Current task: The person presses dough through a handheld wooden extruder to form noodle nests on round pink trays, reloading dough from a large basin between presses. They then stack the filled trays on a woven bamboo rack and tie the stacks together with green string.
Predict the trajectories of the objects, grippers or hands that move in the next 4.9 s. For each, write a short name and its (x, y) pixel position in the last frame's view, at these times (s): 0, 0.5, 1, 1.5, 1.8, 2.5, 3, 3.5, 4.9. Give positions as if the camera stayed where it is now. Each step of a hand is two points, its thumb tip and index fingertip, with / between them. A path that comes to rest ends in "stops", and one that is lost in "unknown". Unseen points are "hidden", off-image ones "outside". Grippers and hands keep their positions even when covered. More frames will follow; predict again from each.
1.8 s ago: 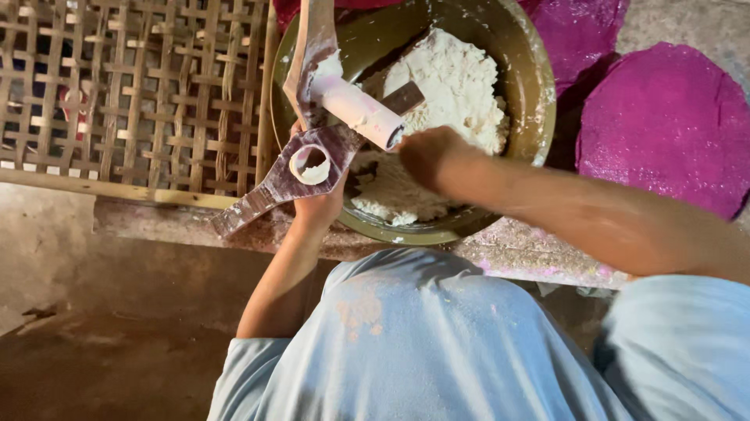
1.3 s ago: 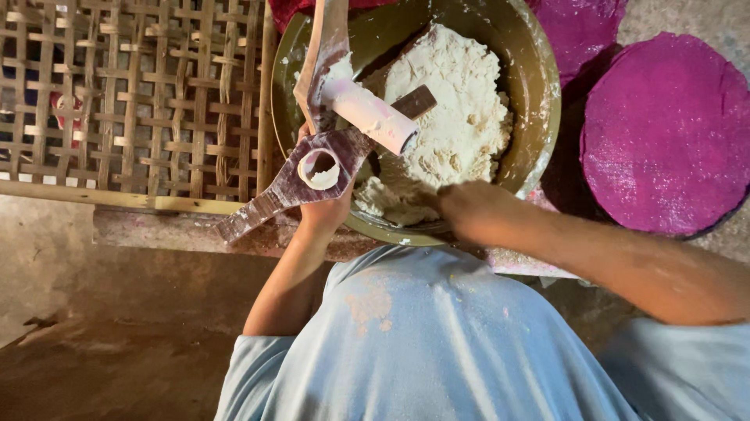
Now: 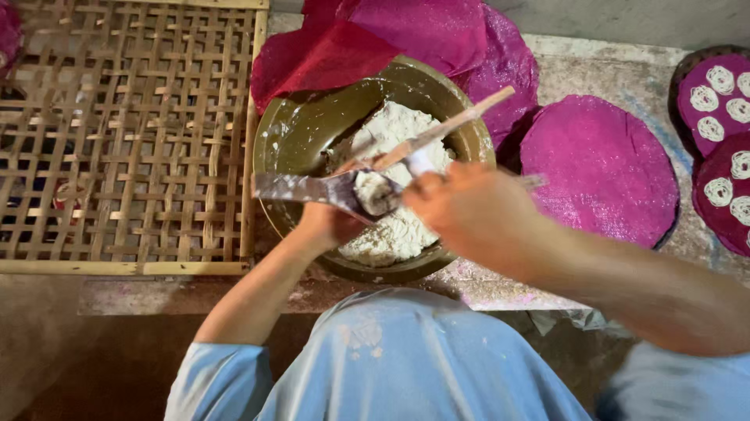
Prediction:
wooden dough extruder: (377, 173) (379, 168) (326, 123) (270, 95) (446, 174) (487, 222) (707, 193) (613, 172) (612, 150)
metal dough knife: (469, 187) (439, 196) (386, 198) (378, 216) (377, 218) (375, 223) stops
left hand: (388, 198)/(391, 169) (377, 194)/(375, 150) (344, 154)/(335, 113) (300, 134)/(295, 118) (409, 229)/(421, 212) (515, 270)/(527, 221) (687, 224)/(700, 113) (532, 115)/(556, 124) (539, 215)/(529, 178)
right hand: (453, 209)/(432, 197) (422, 205)/(408, 185) (404, 213)/(392, 184) (415, 236)/(388, 213) (506, 119)/(476, 79) (538, 253)/(540, 224) outside/(674, 244) (659, 196)/(640, 229) (674, 179)/(647, 198)

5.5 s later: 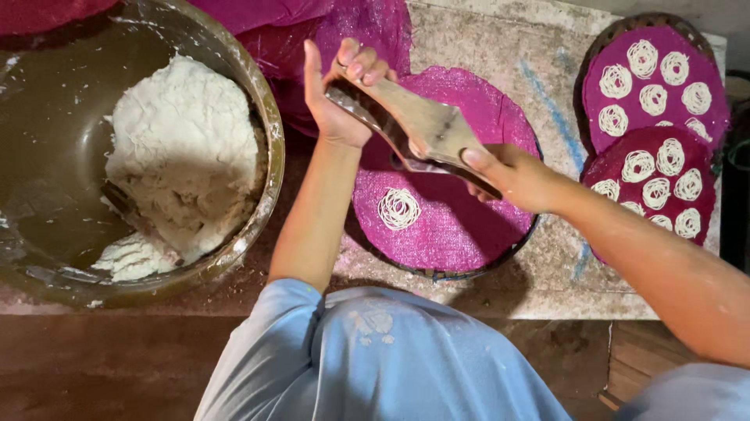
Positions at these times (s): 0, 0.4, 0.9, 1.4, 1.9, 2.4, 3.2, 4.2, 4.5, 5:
wooden dough extruder: (424, 131) (417, 119) (429, 107) (463, 88) (443, 79) (435, 74) (462, 44) (501, 64) (498, 72) (518, 60)
left hand: (304, 46)/(341, 67) (299, 38)/(337, 60) (331, 36)/(376, 46) (380, 137)/(367, 118) outside/(376, 10) outside/(371, 11) (394, 40)/(408, 51) outside/(450, 7) outside/(448, 10) (465, 37)/(480, 70)
right hand: (469, 155)/(470, 189) (460, 141)/(468, 170) (477, 134)/(476, 158) (502, 130)/(495, 155) (486, 104)/(487, 141) (482, 93)/(478, 127) (499, 81)/(496, 106) (541, 83)/(535, 103) (540, 91)/(534, 120) (564, 89)/(550, 116)

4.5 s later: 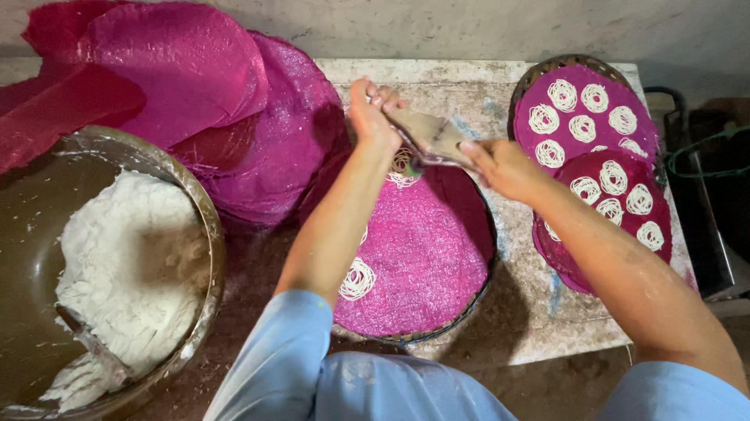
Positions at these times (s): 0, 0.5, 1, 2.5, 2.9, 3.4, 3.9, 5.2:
wooden dough extruder: (424, 136) (439, 123) (477, 111) (53, 276) outside outside outside outside
metal dough knife: (94, 345) (94, 345) (94, 345) hidden hidden hidden hidden outside
left hand: (362, 71)/(368, 91) (390, 109)/(414, 131) (386, 161)/(396, 114) (64, 338)/(73, 320) outside outside outside outside
right hand: (464, 147)/(469, 171) (484, 143)/(482, 166) (512, 165)/(500, 177) (71, 327)/(23, 294) (93, 306)/(70, 295) (158, 288)/(155, 285) (152, 339)/(152, 321) (75, 353)/(70, 321)

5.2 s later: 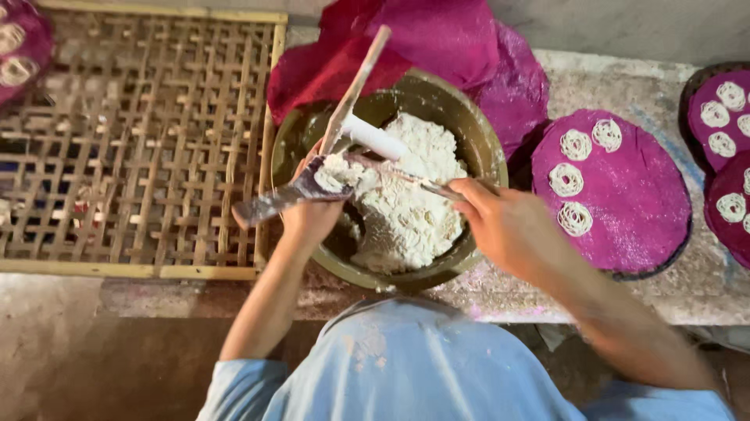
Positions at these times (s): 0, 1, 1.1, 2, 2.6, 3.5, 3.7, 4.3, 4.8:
wooden dough extruder: (334, 152) (358, 149) (352, 153) (308, 139) (462, 204) (448, 216) (599, 194) outside (667, 212)
metal dough knife: (428, 185) (418, 176) (418, 179) (451, 199) hidden hidden hidden (388, 241) (388, 241)
round tray with pink liner: (611, 193) (611, 193) (611, 193) (611, 193) (611, 193) (611, 193) (611, 193) (601, 192) (633, 192)
left hand: (357, 182)/(339, 144) (370, 178)/(360, 142) (368, 177)/(358, 143) (321, 172)/(321, 150) (397, 224)/(396, 194) (456, 237)/(460, 234) (517, 236)/(496, 190) (517, 177)/(517, 165) (589, 147)/(643, 121)
right hand: (462, 210)/(456, 189) (452, 180)/(445, 177) (445, 182)/(438, 182) (480, 214)/(477, 212) (559, 230)/(597, 157) (546, 293)/(493, 264) (666, 311)/(612, 254) outside/(717, 250) (709, 238)/(664, 269)

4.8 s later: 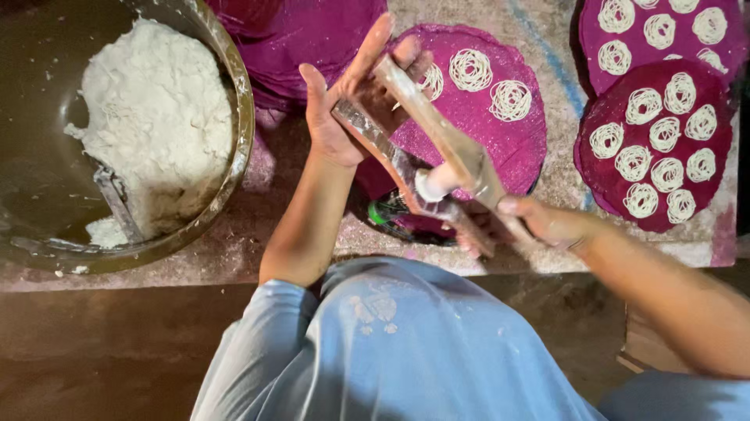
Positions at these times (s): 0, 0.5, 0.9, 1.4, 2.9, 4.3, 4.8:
wooden dough extruder: (439, 166) (398, 134) (401, 126) (419, 120) (457, 91) (511, 94) (510, 86)
left hand: (308, 77)/(387, 33) (295, 55)/(316, 61) (294, 45)/(316, 51) (352, 67)/(382, 79) outside/(387, 15) outside/(455, 23) outside/(455, 17)
right hand: (501, 196)/(465, 229) (457, 158)/(462, 200) (456, 151)/(464, 189) (474, 149)/(479, 177) (509, 110)/(509, 155) (561, 126)/(552, 160) (563, 113)/(550, 148)

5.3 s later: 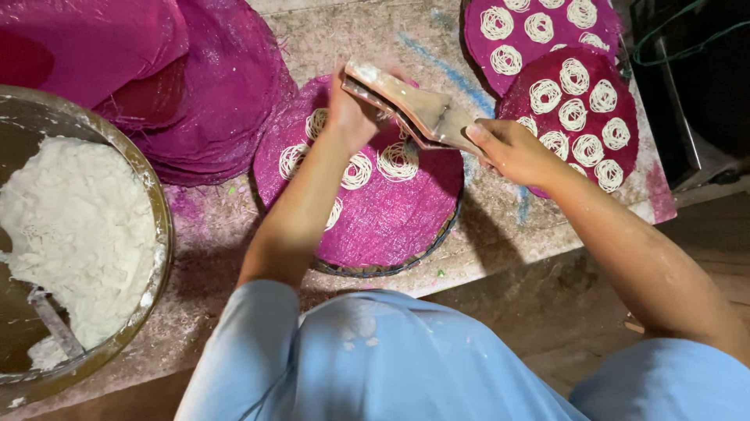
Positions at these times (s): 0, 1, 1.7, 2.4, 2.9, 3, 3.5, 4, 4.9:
wooden dough extruder: (422, 115) (451, 146) (469, 147) (515, 132) (371, 326) (358, 363) (49, 374) outside outside
left hand: (345, 63)/(380, 77) (383, 68)/(392, 95) (406, 78)/(410, 100) (447, 165)/(442, 117) (405, 306)/(420, 271) (369, 357)/(387, 320) (8, 354)/(28, 322) outside outside
right hand: (469, 129)/(473, 156) (498, 163)/(494, 177) (516, 158)/(526, 190) (554, 173)/(536, 198) (462, 365)/(471, 300) (430, 378)/(421, 305) outside/(140, 393) (49, 258)/outside (111, 291)/(115, 285)

